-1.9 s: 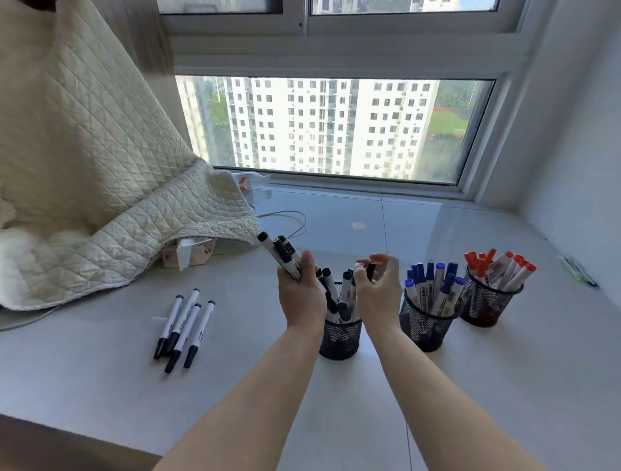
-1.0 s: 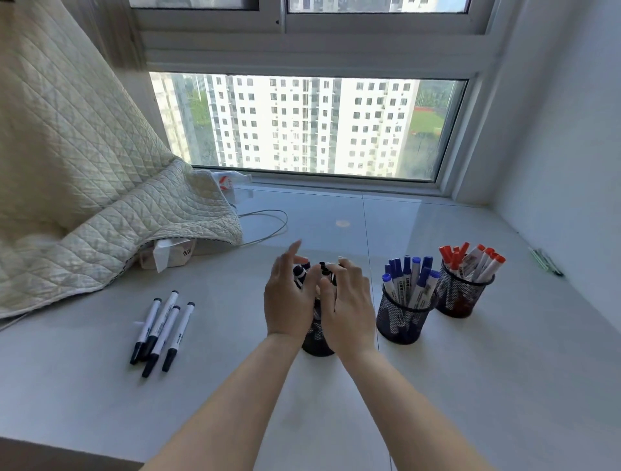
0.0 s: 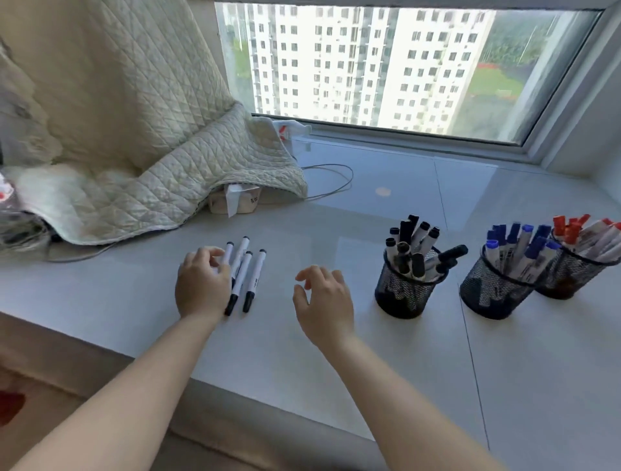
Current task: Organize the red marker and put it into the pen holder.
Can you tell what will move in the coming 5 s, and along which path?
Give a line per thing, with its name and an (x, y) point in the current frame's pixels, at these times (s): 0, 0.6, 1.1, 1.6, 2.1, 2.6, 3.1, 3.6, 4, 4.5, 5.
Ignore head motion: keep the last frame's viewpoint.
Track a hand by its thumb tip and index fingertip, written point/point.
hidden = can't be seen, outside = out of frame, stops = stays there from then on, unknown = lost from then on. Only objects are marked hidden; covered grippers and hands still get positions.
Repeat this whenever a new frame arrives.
pair of black markers: (232, 262) (219, 268) (240, 281) (328, 268) (362, 216) (399, 232) (404, 240) hidden hidden hidden hidden
pair of black markers: (246, 282) (245, 282) (286, 285) (418, 271) (515, 226) (458, 238) (442, 246) hidden hidden hidden hidden
black marker: hidden hidden hidden hidden hidden hidden hidden hidden hidden (398, 269) (391, 241)
black marker: hidden hidden hidden hidden hidden hidden hidden hidden hidden (428, 270) (460, 248)
left hand: (219, 261)/(218, 255) (227, 257)/(211, 259) (245, 279)/(230, 276) (329, 258)/(333, 265) (355, 205)/(364, 207) (402, 230)/(407, 224) (399, 221)/(413, 215) (404, 230)/(416, 214) (380, 244)/(394, 234) (401, 258)/(400, 253) (379, 196)/(373, 206)
right hand: (298, 282)/(297, 275) (243, 263)/(267, 254) (293, 288)/(295, 280) (381, 254)/(405, 289) (500, 189)/(477, 218) (426, 227)/(424, 223) (437, 218)/(424, 215) (435, 242)/(425, 226) (445, 244)/(446, 229) (425, 254)/(426, 253) (464, 199)/(462, 213)

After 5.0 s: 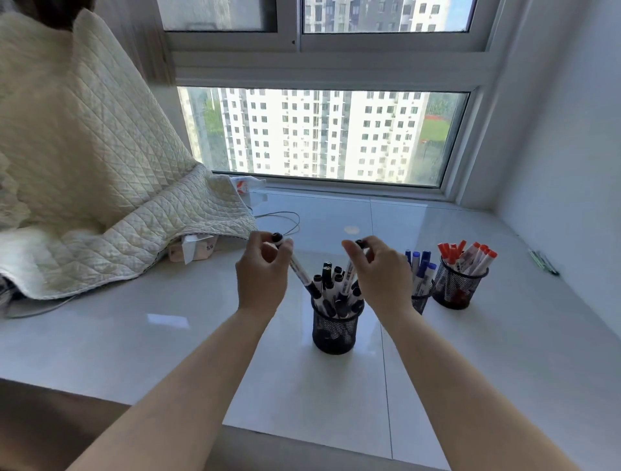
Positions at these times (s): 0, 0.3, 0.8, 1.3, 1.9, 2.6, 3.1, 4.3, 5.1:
black marker: (299, 270) (272, 242) (263, 244) (274, 258) (281, 263) (305, 286) (316, 296) hidden hidden
black marker: (351, 272) (362, 242) (405, 249) (360, 270) (348, 285) (355, 283) hidden hidden hidden
black marker: hidden hidden hidden hidden hidden hidden hidden (317, 271) (279, 260)
black marker: hidden hidden hidden hidden hidden hidden hidden (377, 240) (391, 248)
left hand: (288, 238)/(282, 246) (235, 239)/(241, 244) (279, 262)/(275, 252) (297, 264)/(299, 268) (301, 277)/(246, 223) (301, 269)/(281, 255) (322, 288)/(319, 281) (318, 251)/(309, 253) (301, 271)/(305, 267)
right hand: (345, 236)/(353, 246) (392, 215)/(385, 234) (369, 257)/(371, 252) (343, 276)/(342, 280) (346, 280)/(342, 257) (349, 276)/(345, 259) (336, 275)/(338, 266) (401, 224)/(404, 227) (370, 251)/(362, 252)

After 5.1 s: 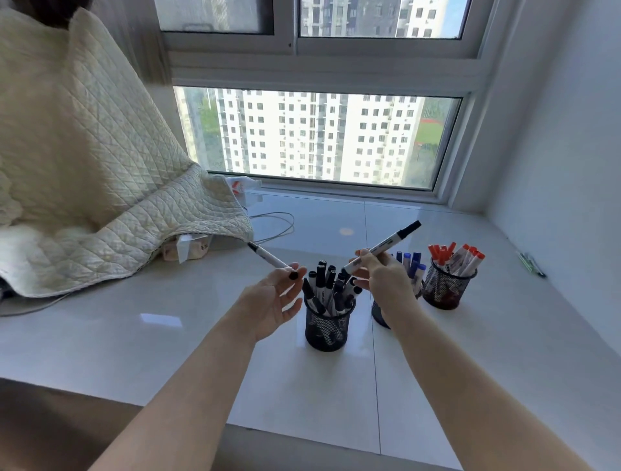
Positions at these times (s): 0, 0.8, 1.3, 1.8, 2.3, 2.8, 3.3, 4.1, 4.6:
black marker: (272, 260) (271, 269) (282, 271) (305, 269) (311, 286) hidden hidden hidden hidden
black marker: (381, 249) (356, 284) hidden hidden hidden hidden hidden hidden hidden
black marker: hidden hidden hidden hidden hidden hidden (310, 290) (304, 256) (259, 239)
black marker: hidden hidden hidden hidden hidden hidden (347, 283) (368, 255) (400, 257)
left hand: (294, 270)/(297, 267) (290, 269)/(286, 266) (282, 259)/(287, 270) (310, 264)/(279, 228) (307, 271)/(304, 265) (323, 274)/(324, 261) (312, 281)/(307, 262) (301, 230)/(297, 230) (244, 262)/(253, 264)
right hand: (360, 251)/(353, 253) (350, 267)/(359, 247) (338, 287)/(335, 283) (353, 275)/(355, 274) (353, 276)/(348, 277) (343, 283)/(342, 281) (341, 272)/(348, 271) (383, 230)/(383, 237) (372, 259)/(376, 252)

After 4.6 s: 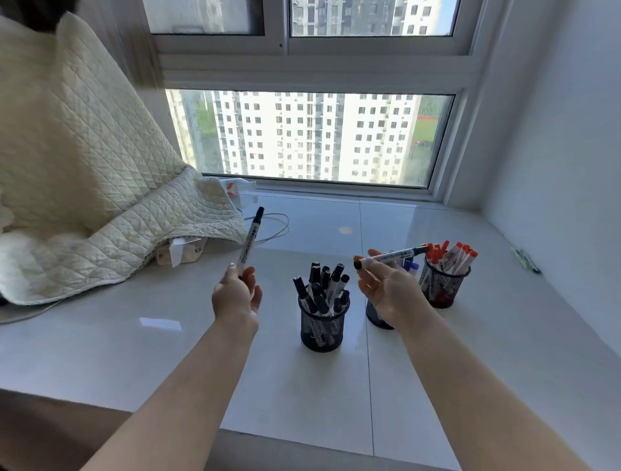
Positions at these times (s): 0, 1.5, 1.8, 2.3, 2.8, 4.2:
black marker: (249, 242) (278, 271) (298, 289) (303, 300) hidden hidden
black marker: (391, 257) (333, 296) (334, 296) hidden hidden hidden
black marker: hidden hidden hidden hidden (326, 280) (266, 234)
black marker: hidden hidden hidden hidden (344, 290) (374, 237)
left hand: (235, 265)/(244, 267) (290, 275)/(249, 231) (302, 284)/(287, 260) (305, 286)/(305, 289) (325, 273)/(332, 270) (245, 236)/(245, 236)
right hand: (363, 260)/(367, 253) (331, 290)/(325, 284) (334, 290)/(329, 287) (353, 274)/(347, 275) (342, 279)/(344, 278) (398, 237)/(396, 243)

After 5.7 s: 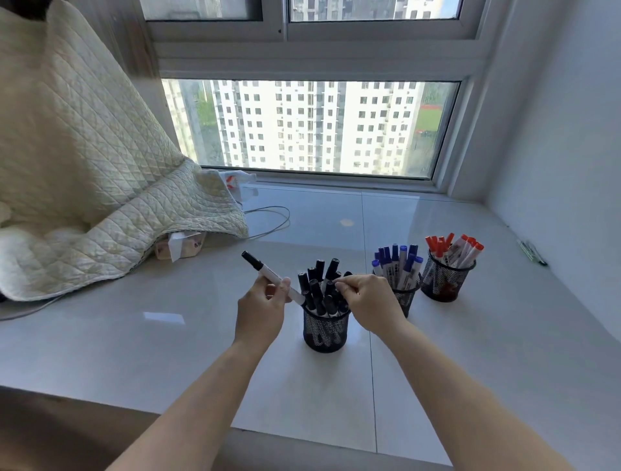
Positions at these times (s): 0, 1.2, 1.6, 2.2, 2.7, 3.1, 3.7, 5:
black marker: (276, 280) (298, 282) (302, 289) hidden hidden hidden hidden hidden
black marker: hidden (343, 282) (353, 265) (372, 239) (398, 255) (359, 281) (332, 306) hidden
mesh pen holder with black markers: (326, 325) (326, 325) (326, 325) (327, 322) (330, 324) (313, 339) (312, 341) (304, 295)
mesh pen holder with blue markers: (402, 298) (402, 298) (402, 298) (402, 298) (402, 298) (402, 298) (402, 298) (386, 294)
left hand: (285, 276)/(286, 285) (307, 277)/(295, 252) (303, 283)/(301, 272) (332, 319)/(293, 268) (347, 307)/(319, 290) (322, 333)/(306, 306) (320, 335)/(304, 305) (312, 283)/(290, 269)
right hand: (337, 281)/(332, 279) (341, 278)/(344, 282) (357, 244)/(359, 248) (393, 248)/(390, 249) (368, 270)/(372, 260) (341, 292)/(339, 288) (332, 297)/(329, 291) (370, 285)/(408, 268)

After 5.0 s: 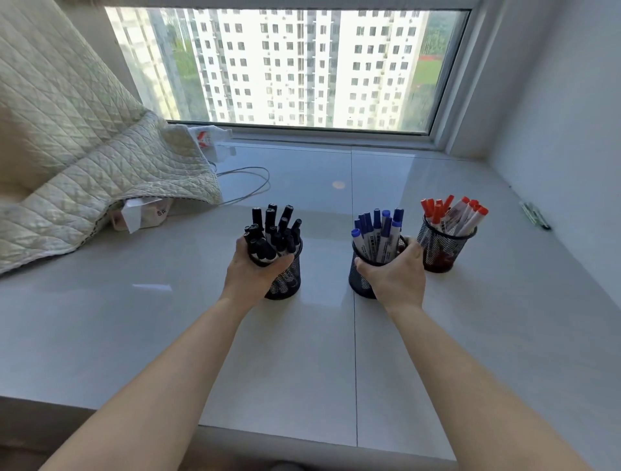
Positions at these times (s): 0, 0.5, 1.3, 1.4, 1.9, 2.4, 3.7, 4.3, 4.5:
mesh pen holder with blue markers: (374, 272) (368, 341) (374, 359) stops
blue marker: (360, 245) (360, 245) (346, 302) (350, 302) (334, 290) (302, 252) (326, 286) (338, 296) (338, 298)
blue marker: hidden hidden (383, 309) (382, 304) (410, 281) (433, 273) (399, 309) hidden hidden
left hand: (288, 256)/(263, 240) (318, 293)/(313, 299) (362, 305)/(350, 320) (366, 308)/(355, 323) (319, 279)/(322, 294) (322, 272)/(322, 261) (346, 298)/(310, 256) (351, 306)/(342, 285) (347, 305)/(342, 293)
right hand: (356, 257)/(401, 237) (341, 315)/(394, 286) (368, 299)/(386, 301) (364, 297)/(383, 298) (410, 268)/(413, 279) (461, 260)/(446, 269) (393, 293)/(410, 266) (367, 269)/(366, 253) (360, 271)/(364, 263)

